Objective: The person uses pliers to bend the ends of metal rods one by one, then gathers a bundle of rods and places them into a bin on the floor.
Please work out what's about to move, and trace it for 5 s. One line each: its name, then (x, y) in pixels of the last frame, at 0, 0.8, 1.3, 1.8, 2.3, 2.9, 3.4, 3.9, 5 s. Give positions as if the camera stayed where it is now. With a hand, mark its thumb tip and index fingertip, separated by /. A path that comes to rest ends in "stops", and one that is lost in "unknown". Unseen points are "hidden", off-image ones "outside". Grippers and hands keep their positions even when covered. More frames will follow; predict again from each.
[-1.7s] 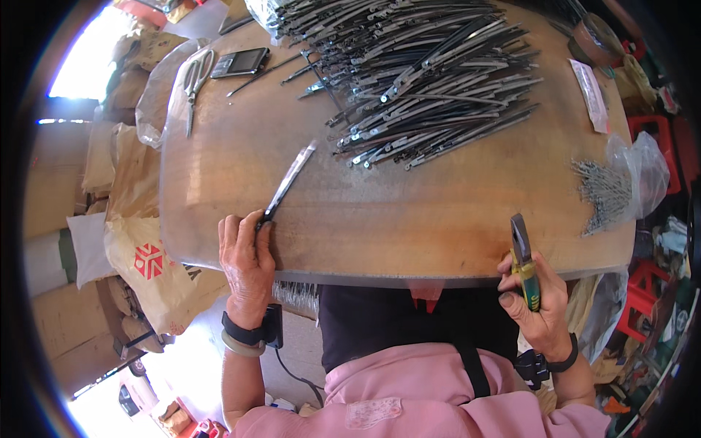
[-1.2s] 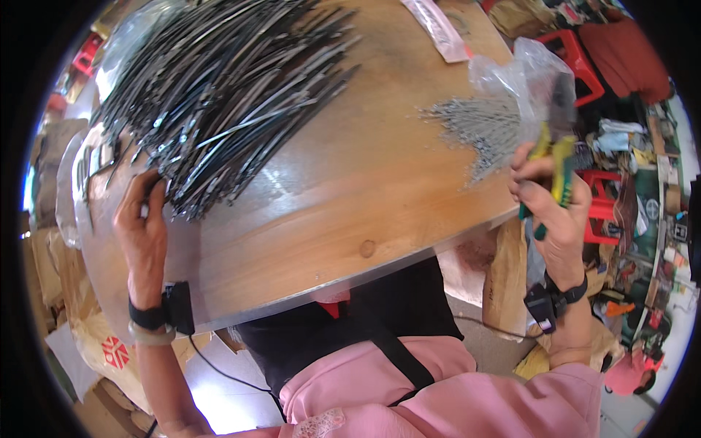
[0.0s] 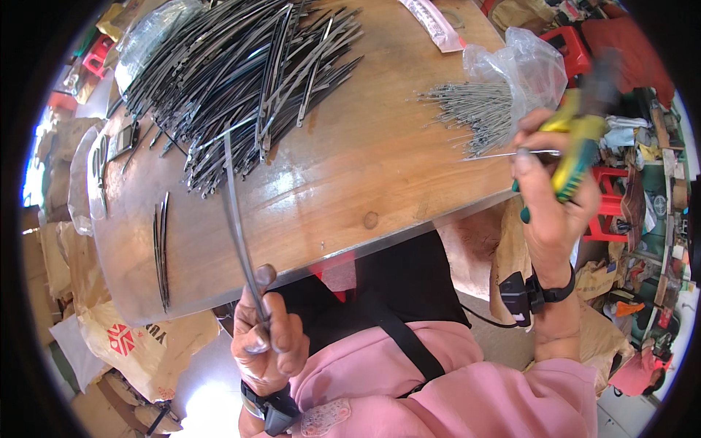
yellow-green pliers: (578, 123) (458, 192) (403, 223) (407, 230) (370, 248) (357, 270) (387, 276) (345, 301) (552, 115)
hinged dark metal rib: (238, 230) (273, 217) (311, 214) (319, 217) (338, 221) (339, 240) (401, 279) (321, 326) hidden
thin silver wire: (509, 154) (371, 268) (374, 276) (381, 281) (371, 285) hidden hidden hidden hidden
left hand: (255, 335)/(265, 271) (337, 295)/(337, 284) (346, 300)/(346, 299) (352, 305)/(349, 305) (352, 311)/(356, 308) (352, 286)/(359, 293) (324, 288)/(328, 286) (293, 297)/(294, 298) (277, 127)/(272, 127)
right hand: (524, 158)/(530, 144) (425, 248)/(430, 232) (389, 273)/(392, 258) (405, 272)/(404, 257) (412, 261)/(402, 250) (395, 274)/(387, 257) (396, 323)/(388, 279) (376, 323)/(373, 297) (516, 150)/(515, 142)

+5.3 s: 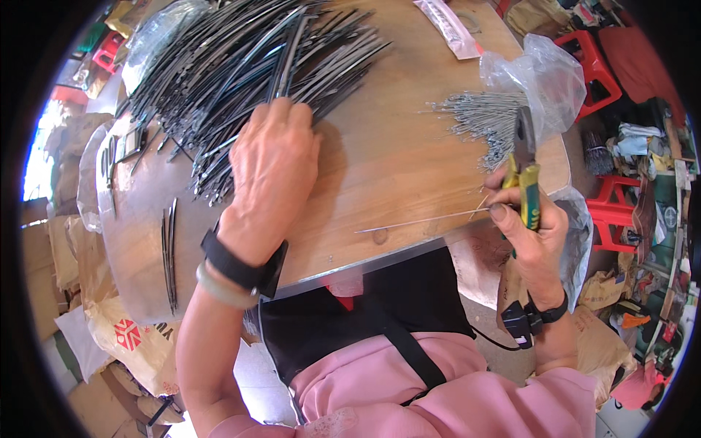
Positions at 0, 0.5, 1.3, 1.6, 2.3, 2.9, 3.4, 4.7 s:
yellow-green pliers: (525, 171) (525, 186) (507, 197) (517, 194) (418, 256) (382, 269) (363, 304) (410, 256)
hinged dark metal rib: hidden hidden (238, 146) (292, 216) (312, 250) (324, 254) (342, 269) (227, 250)
thin silver wire: (427, 220) hidden hidden (403, 282) (389, 298) (380, 306) hidden hidden
left hand: (313, 132)/(304, 122) (267, 154)/(264, 139) (224, 205)/(228, 201) (280, 301)/(285, 288) (367, 328)/(368, 326) (363, 336)/(363, 303) (368, 324)/(376, 317) (197, 294)/(197, 281)
right hand: (498, 210)/(499, 203) (542, 223)/(531, 222) (509, 250)/(502, 239) (496, 251)/(491, 234) (433, 276)/(436, 256) (426, 286)/(419, 271) (409, 310)/(399, 296) (397, 302)/(407, 281)

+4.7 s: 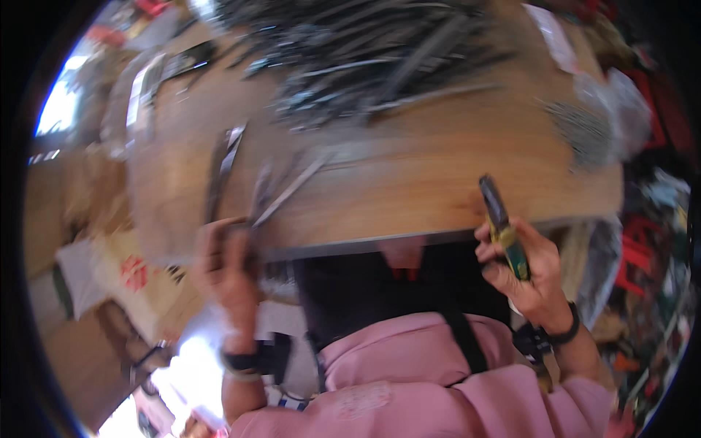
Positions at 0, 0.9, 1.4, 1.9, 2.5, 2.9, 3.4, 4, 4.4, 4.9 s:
yellow-green pliers: (502, 228) (543, 160) (575, 147) (558, 184) (594, 171) (624, 204) (481, 219) (456, 261) (493, 261) (479, 268)
hinged dark metal rib: (289, 191) (220, 196) stops
hinged dark metal rib: hidden hidden hidden hidden (340, 112) (351, 181) (430, 189) (445, 222) (403, 224) (507, 301)
thin silver wire: hidden hidden (519, 187) (480, 232) (495, 231) (507, 251) (464, 261) hidden hidden hidden
left hand: (243, 236)/(244, 221) (372, 236)/(377, 216) (458, 215)/(475, 194) (380, 140)/(378, 106) (304, 205)/(318, 170) (434, 273)/(437, 249) (435, 294)/(423, 302) (442, 295)/(446, 273) (433, 265)/(437, 268) (437, 261)/(436, 255)
right hand: (484, 272)/(491, 253) (570, 180)/(576, 170) (539, 195)/(541, 175) (532, 226)/(527, 216) (583, 217)/(566, 206) (583, 251)/(580, 231) (509, 252)/(516, 228) (494, 278)/(492, 260) (496, 262)/(501, 247) (480, 304)/(483, 270)

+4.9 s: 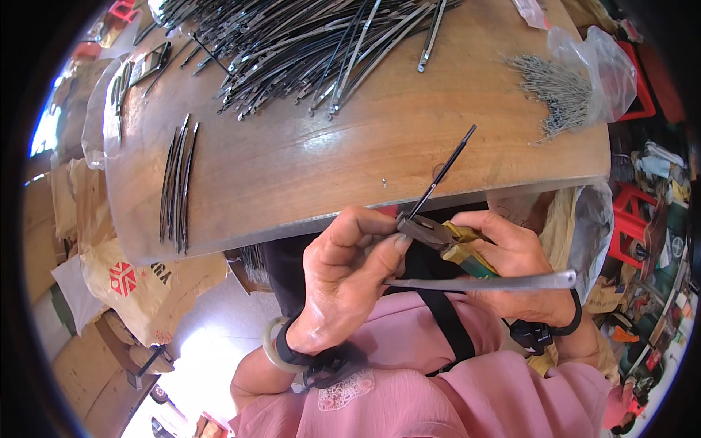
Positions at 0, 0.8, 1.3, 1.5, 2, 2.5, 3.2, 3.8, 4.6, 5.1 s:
yellow-green pliers: (455, 245) (398, 217) (574, 138) (532, 132) (514, 131) (676, 131) (587, 145) (554, 175) (444, 192) (427, 218)
hinged dark metal rib: (482, 284) (270, 181) (165, 161) (242, 161) stops
hinged dark metal rib: hidden hidden hidden hidden hidden hidden (325, 137) (330, 166) (377, 176) (412, 180)
thin silver wire: hidden hidden hidden hidden hidden (635, 123) (548, 182) (462, 230) (422, 239) (397, 266)
left hand: (402, 238)/(400, 231) (324, 174)/(339, 171) (196, 194)/(201, 193) (204, 188)/(189, 163) (411, 60)/(402, 41) (326, 72)/(325, 69) (352, 250)/(388, 180) (399, 263)/(401, 252) (397, 275)/(390, 281) (385, 254)/(402, 235)
right hand: (458, 284)/(459, 248) (396, 270)/(387, 236) (562, 172)/(566, 155) (562, 155)/(562, 142) (545, 151)/(554, 145) (627, 126)/(634, 112) (601, 183)/(590, 165) (509, 222)/(512, 205) (470, 226)/(469, 201) (471, 240)/(462, 221)

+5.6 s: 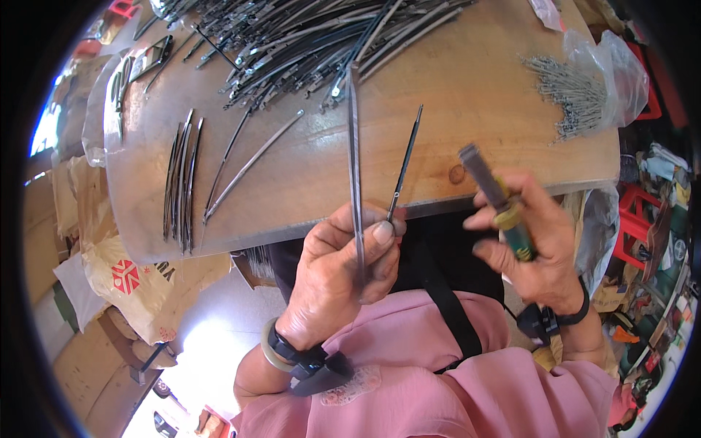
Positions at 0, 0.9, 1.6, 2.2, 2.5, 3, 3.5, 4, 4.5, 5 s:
yellow-green pliers: (505, 215) (504, 182) hidden (590, 167) (607, 162) (452, 194) (437, 231) (485, 230) (429, 250) (458, 169)
hinged dark metal rib: (356, 181) (223, 251) (237, 204) (252, 168) stops
hinged dark metal rib: hidden hidden hidden (249, 132) (405, 136) (342, 176) (384, 206) (397, 188) (436, 250) (264, 164)
thin silver wire: hidden hidden hidden hidden (504, 248) (429, 244) (405, 279) hidden hidden hidden
left hand: (382, 225)/(395, 230) (255, 236)/(245, 234) (316, 92)/(309, 90) (286, 244)/(303, 193) (407, 277)/(425, 241) (396, 280)/(404, 266) (379, 273)/(399, 240) (388, 235)/(395, 234) (375, 243)/(380, 238) (221, 213)/(197, 185)
right hand: (468, 261)/(480, 224) (510, 219)/(512, 186) (616, 98)/(618, 81) (595, 197)/(586, 183) (593, 212)/(583, 198) (489, 222)/(489, 197) (482, 247)/(473, 227) (474, 271)/(479, 233) (447, 288)/(449, 253) (438, 224)/(451, 200)

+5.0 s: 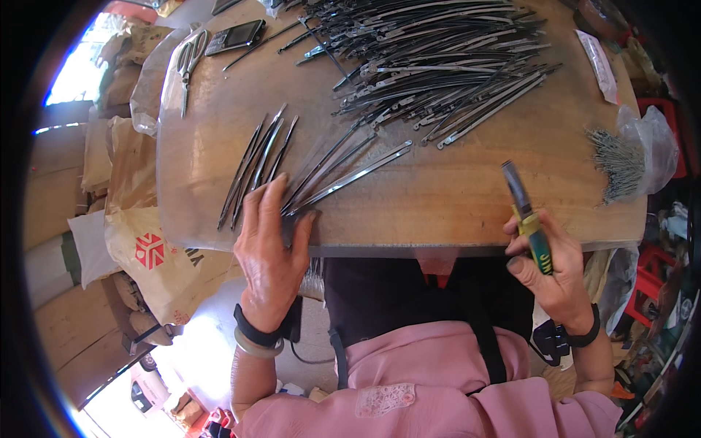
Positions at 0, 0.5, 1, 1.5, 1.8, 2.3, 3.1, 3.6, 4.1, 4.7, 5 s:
yellow-green pliers: (529, 222) (577, 206) (596, 153) (570, 147) (673, 166) (630, 234) (611, 217) (514, 241) (501, 265) (536, 272) (506, 281)
hinged dark metal rib: (246, 166) (256, 154) hidden hidden hidden hidden hidden hidden hidden hidden hidden
hinged dark metal rib: (329, 175) (274, 163) hidden hidden hidden hidden hidden hidden hidden hidden hidden
hinged dark metal rib: (334, 178) (278, 165) hidden hidden hidden hidden hidden hidden hidden hidden hidden
hinged dark metal rib: (350, 178) (282, 167) (279, 172) stops
hinged dark metal rib: hidden hidden (486, 107) (466, 125) (475, 196) (380, 223) (450, 197) (477, 224) (461, 226) (450, 226) (533, 296)
thin silver wire: hidden hidden hidden hidden hidden hidden (517, 266) (487, 279) (478, 309) hidden hidden
left hand: (297, 216)/(279, 182) (275, 206)/(262, 174) (428, 129)/(425, 122) (402, 151)/(397, 150) (411, 241)/(409, 233) (402, 324)/(419, 258) (451, 292)/(448, 289) (455, 306)/(452, 306) (442, 312)/(465, 291) (464, 265)/(466, 269) (454, 272)/(455, 271)
right hand: (509, 265)/(517, 246) (565, 247)/(557, 238) (605, 185)/(608, 170) (595, 170)/(596, 161) (651, 177)/(659, 166) (619, 256)/(618, 247) (575, 256)/(577, 241) (526, 275)/(533, 252) (528, 292)/(530, 270) (520, 297)/(529, 267) (504, 319)/(508, 289)

